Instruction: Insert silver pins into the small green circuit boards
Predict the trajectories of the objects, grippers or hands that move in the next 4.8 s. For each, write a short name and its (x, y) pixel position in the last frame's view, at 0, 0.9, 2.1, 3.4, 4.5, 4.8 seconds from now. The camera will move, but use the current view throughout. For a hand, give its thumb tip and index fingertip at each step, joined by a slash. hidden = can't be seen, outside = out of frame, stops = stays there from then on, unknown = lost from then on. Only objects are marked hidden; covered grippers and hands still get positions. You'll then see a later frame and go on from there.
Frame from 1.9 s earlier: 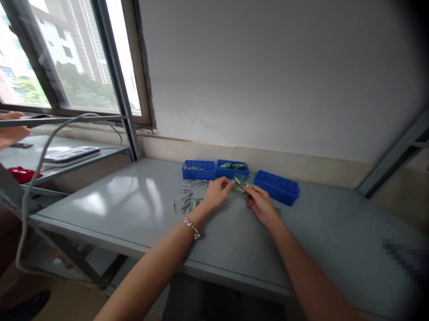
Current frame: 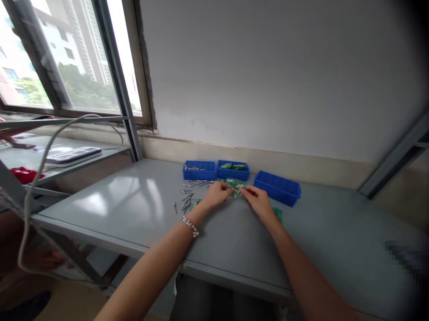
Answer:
small green circuit board: (237, 190) (241, 162) (237, 166) stops
left hand: (235, 190)/(228, 197) (215, 173)/(214, 176) (216, 179)/(216, 181) (213, 184)/(215, 185) (209, 178)/(210, 179) (214, 178)/(214, 179)
right hand: (240, 189)/(240, 191) (242, 164)/(241, 164) (264, 189)/(261, 184) (255, 193)/(249, 191) (209, 209)/(215, 213) (210, 212)/(211, 213)

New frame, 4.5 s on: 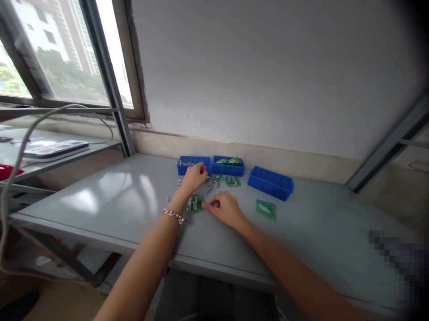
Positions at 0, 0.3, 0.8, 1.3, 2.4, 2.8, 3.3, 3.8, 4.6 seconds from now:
small green circuit board: (195, 204) (196, 204) (209, 195) (226, 187) (229, 185) (230, 184) (229, 185) (232, 182) (233, 187)
left hand: (204, 173)/(205, 174) (209, 173)/(209, 175) (208, 172)/(208, 174) (223, 176)/(218, 183) (228, 186)/(222, 190) (229, 186)/(228, 189) (230, 186)/(228, 189) (228, 184)/(222, 187) (232, 190)/(222, 192)
right hand: (204, 205)/(210, 208) (205, 207)/(206, 209) (219, 192)/(219, 195) (234, 181)/(236, 184) (229, 186)/(229, 187) (230, 187)/(229, 186) (230, 187)/(230, 186) (312, 193)/(334, 195) (254, 176)/(253, 176)

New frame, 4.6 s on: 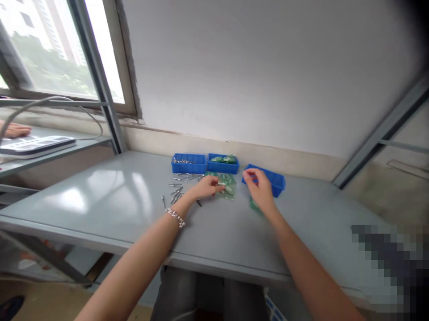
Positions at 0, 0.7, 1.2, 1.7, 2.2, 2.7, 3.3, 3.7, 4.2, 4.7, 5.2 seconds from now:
left hand: (226, 187)/(216, 190) (230, 185)/(224, 188) (230, 188)/(228, 188) (229, 185)/(224, 191) (227, 185)/(219, 191) (229, 186)/(221, 192) (227, 184)/(220, 189) (228, 184)/(222, 190) (218, 167)/(228, 188) (228, 181)/(226, 186) (228, 185)/(222, 194)
right hand: (247, 174)/(247, 174) (229, 186)/(229, 186) (231, 187)/(231, 186) (235, 183)/(236, 184) (230, 186)/(229, 186) (231, 186)/(231, 187) (236, 182)/(234, 182) (233, 186)/(233, 184) (234, 184)/(233, 180) (238, 181)/(235, 175) (231, 186)/(234, 190)

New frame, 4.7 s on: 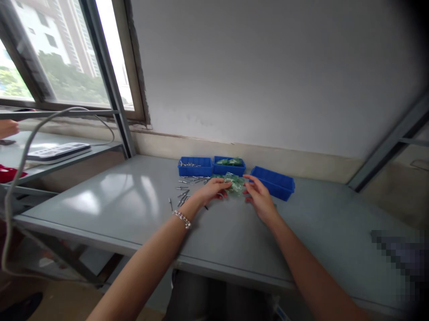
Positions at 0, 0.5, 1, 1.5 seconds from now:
left hand: (234, 184)/(232, 188) (235, 188)/(229, 196) (233, 187)/(229, 195) (221, 173)/(218, 175)
right hand: (245, 183)/(242, 178) (238, 189)/(241, 193) (238, 190)/(240, 192) (241, 188)/(242, 188)

